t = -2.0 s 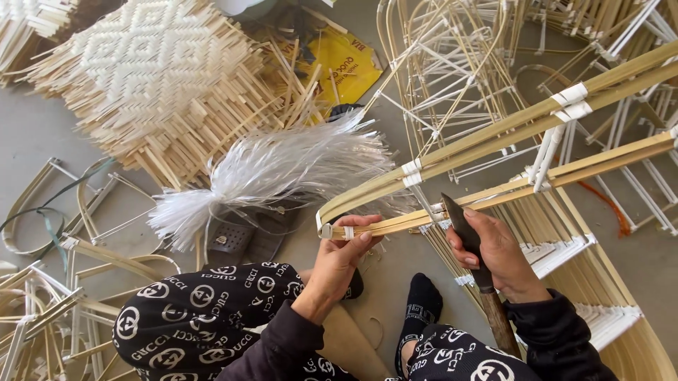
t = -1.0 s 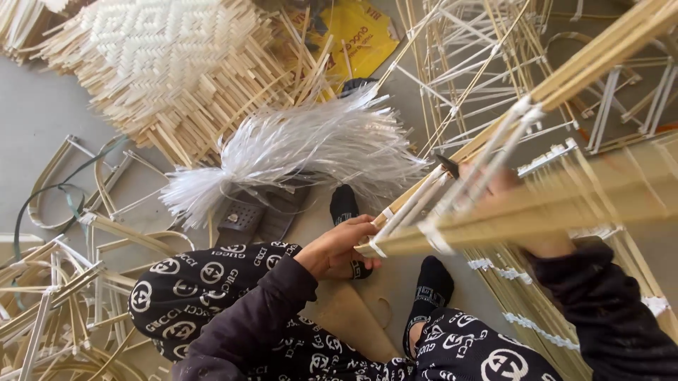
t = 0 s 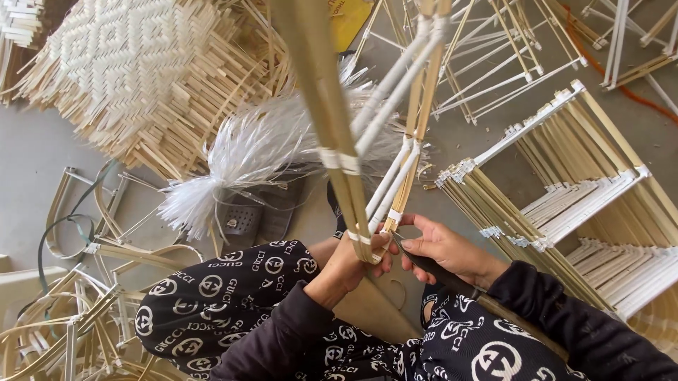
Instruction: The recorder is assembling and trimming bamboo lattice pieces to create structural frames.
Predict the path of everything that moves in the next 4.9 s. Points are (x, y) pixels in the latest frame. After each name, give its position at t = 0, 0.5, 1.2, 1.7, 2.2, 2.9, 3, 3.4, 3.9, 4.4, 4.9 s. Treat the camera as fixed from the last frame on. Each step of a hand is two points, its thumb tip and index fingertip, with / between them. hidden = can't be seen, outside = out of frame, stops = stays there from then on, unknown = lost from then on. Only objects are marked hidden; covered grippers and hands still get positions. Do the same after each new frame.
U-shaped bamboo frame with white rungs: (387, 101) (445, 113) (409, 108) (438, 105) (447, 88) (471, 103) (506, 111) (498, 96) (492, 88) (512, 68) (505, 82)
dark-bladed knife with wooden handle: (471, 293) (456, 290) (455, 286) (452, 291) (452, 289) (449, 287) (451, 288) (448, 287) (460, 281) (450, 287) (447, 297)
left hand: (386, 235)/(393, 231) (378, 240)/(383, 239) (377, 239)/(385, 244) (378, 242)/(389, 243) (378, 235)/(386, 239) (378, 230)/(388, 234) (377, 231)/(389, 234) (376, 234)/(389, 234) (372, 244)/(387, 239) (375, 227)/(385, 229) (364, 252)/(380, 252)
right hand: (405, 241)/(394, 225) (399, 246)/(388, 227) (402, 241)/(394, 245) (405, 246)/(389, 233) (402, 244)/(386, 229) (402, 244)/(388, 223) (404, 242)/(395, 239) (401, 239)/(391, 245) (409, 230)/(397, 213) (401, 245)/(389, 217) (400, 255)/(387, 240)

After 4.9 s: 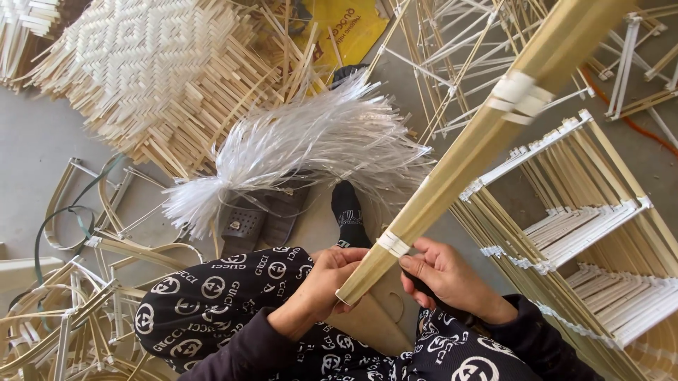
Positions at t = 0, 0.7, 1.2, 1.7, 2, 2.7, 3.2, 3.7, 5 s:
U-shaped bamboo frame with white rungs: (517, 101) (529, 83) (521, 111) (556, 126) (514, 154) (506, 92) (524, 159) (540, 156) (506, 125)
left hand: (368, 258)/(384, 260) (382, 244)/(395, 244) (374, 262)/(389, 261) (373, 268)/(387, 269) (349, 294)/(362, 296) (376, 269)/(389, 261) (359, 291)/(375, 283) (361, 284)/(379, 277) (382, 262)/(396, 254)
right hand: (405, 263)/(391, 248) (402, 256)/(389, 245) (402, 262)/(398, 275) (409, 265)/(397, 250) (416, 263)/(409, 266) (404, 264)/(393, 254) (417, 261)/(404, 255) (405, 270)/(393, 249) (413, 260)/(402, 259)

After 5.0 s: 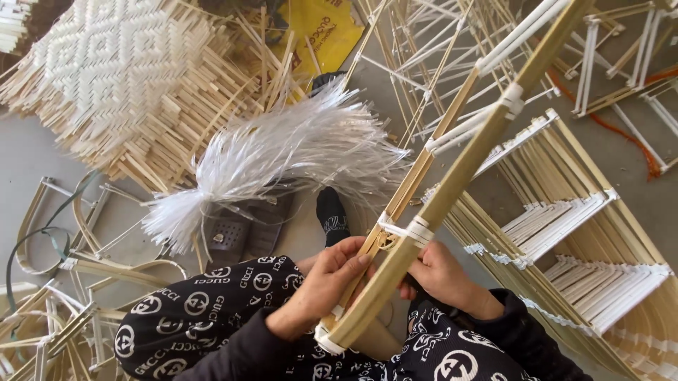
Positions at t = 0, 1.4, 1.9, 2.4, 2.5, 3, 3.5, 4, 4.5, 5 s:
U-shaped bamboo frame with white rungs: (477, 123) (339, 93) (371, 112) (453, 146) (470, 170) (463, 192) (480, 201) (454, 210) (457, 212) (448, 204)
dark-bladed knife with wooden handle: (434, 302) (423, 249) (453, 287) (453, 302) (454, 300) (454, 308) (455, 305) (458, 303) (454, 306) (459, 303)
left hand: (367, 261)/(381, 254) (347, 238)/(364, 240) (336, 250)/(349, 262) (346, 259)/(366, 255) (345, 262)/(365, 258) (334, 281)/(354, 281) (338, 269)/(358, 268) (331, 285)/(348, 291) (330, 287)/(348, 300) (335, 287)/(356, 283)
right hand: (398, 258)/(387, 258) (379, 242)/(361, 208) (410, 230)/(394, 237) (397, 248)/(382, 250) (396, 248)/(381, 244) (400, 257)/(382, 242) (394, 254)/(378, 230) (401, 251)/(386, 227) (402, 258)/(383, 241) (412, 250)/(400, 241)

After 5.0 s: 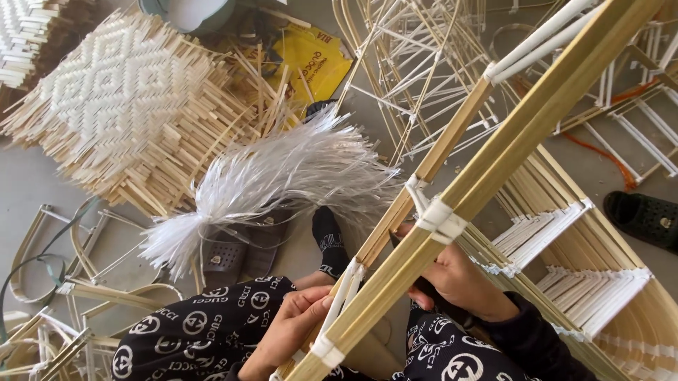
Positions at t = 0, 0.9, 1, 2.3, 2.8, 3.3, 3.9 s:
U-shaped bamboo frame with white rungs: (436, 215) (431, 213) (436, 224) (412, 183) (382, 178) (388, 183) (313, 121)
dark-bladed knife with wooden handle: (450, 308) (443, 318) (439, 320) (456, 306) (428, 276) (413, 249) (454, 272)
left hand: (331, 297)/(352, 293) (368, 275)/(379, 247) (366, 278)/(379, 249) (343, 293)/(355, 270) (339, 288)/(355, 274) (331, 275)/(363, 284) (273, 241)/(257, 210)
right hand: (404, 258)/(392, 251) (387, 268)/(367, 245) (387, 273)/(368, 247) (407, 248)/(393, 231) (399, 272)/(404, 237) (391, 245)/(389, 209) (428, 224)/(411, 205)

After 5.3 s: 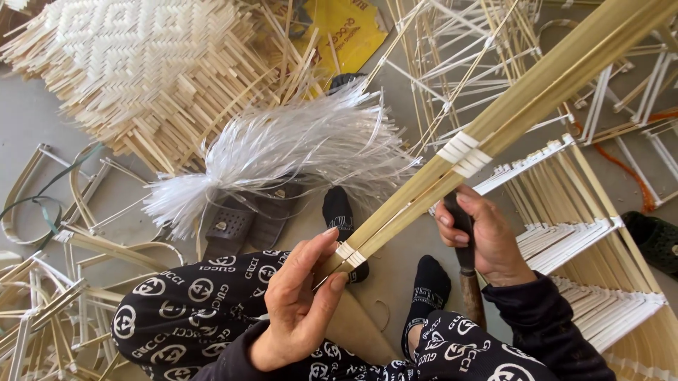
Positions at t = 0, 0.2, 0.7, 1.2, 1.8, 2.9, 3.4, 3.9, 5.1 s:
U-shaped bamboo frame with white rungs: (477, 143) (465, 135) (434, 121) (435, 60) (358, 5) (341, 211) (242, 187) (255, 289) (338, 302)
dark-bladed knife with wooden handle: (466, 259) (458, 254) (422, 253) (414, 254) (432, 262) (491, 249) (507, 281) (479, 304) (475, 313)
left hand: (339, 278)/(332, 233) (335, 269)/(326, 226) (262, 226)/(259, 193) (304, 235)/(294, 197) (365, 211)/(387, 171) (293, 74)/(283, 25) (319, 152)/(334, 153) (371, 245)/(380, 230) (399, 245)/(407, 232)
right hand: (464, 197)/(436, 187) (457, 196)/(430, 178) (440, 192)/(416, 181) (413, 207)/(396, 196) (415, 210)/(394, 213) (576, 171)/(519, 192) (524, 174)/(490, 182) (429, 234)/(415, 215) (425, 244)/(410, 227)

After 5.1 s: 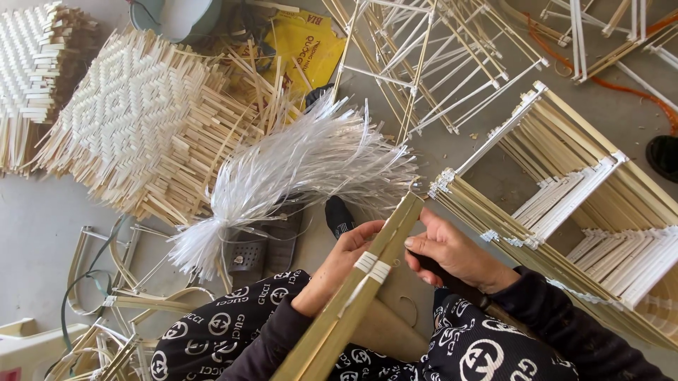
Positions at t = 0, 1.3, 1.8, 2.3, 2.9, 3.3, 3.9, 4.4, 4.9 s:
U-shaped bamboo frame with white rungs: (339, 312) (366, 317) (353, 322) (342, 317) (342, 318) (342, 323) (362, 304) (343, 312) (333, 321)
dark-bladed knife with wooden handle: (477, 296) (473, 298) (474, 299) (476, 296) (468, 300) (472, 294) (466, 295) (455, 303) (458, 297)
left hand: (385, 244)/(396, 228) (388, 237)/(409, 224) (382, 237)/(396, 225) (382, 239)/(395, 224) (386, 238)/(401, 230) (378, 241)/(395, 233) (365, 241)/(383, 235) (364, 242)/(385, 225) (352, 246)/(372, 232)
right hand: (410, 237)/(395, 224) (415, 239)/(406, 241) (417, 233)/(408, 237) (419, 232)/(406, 228) (404, 241)/(394, 247) (417, 235)/(412, 251) (406, 233)/(403, 224) (401, 250)/(387, 245) (405, 245)/(398, 253)

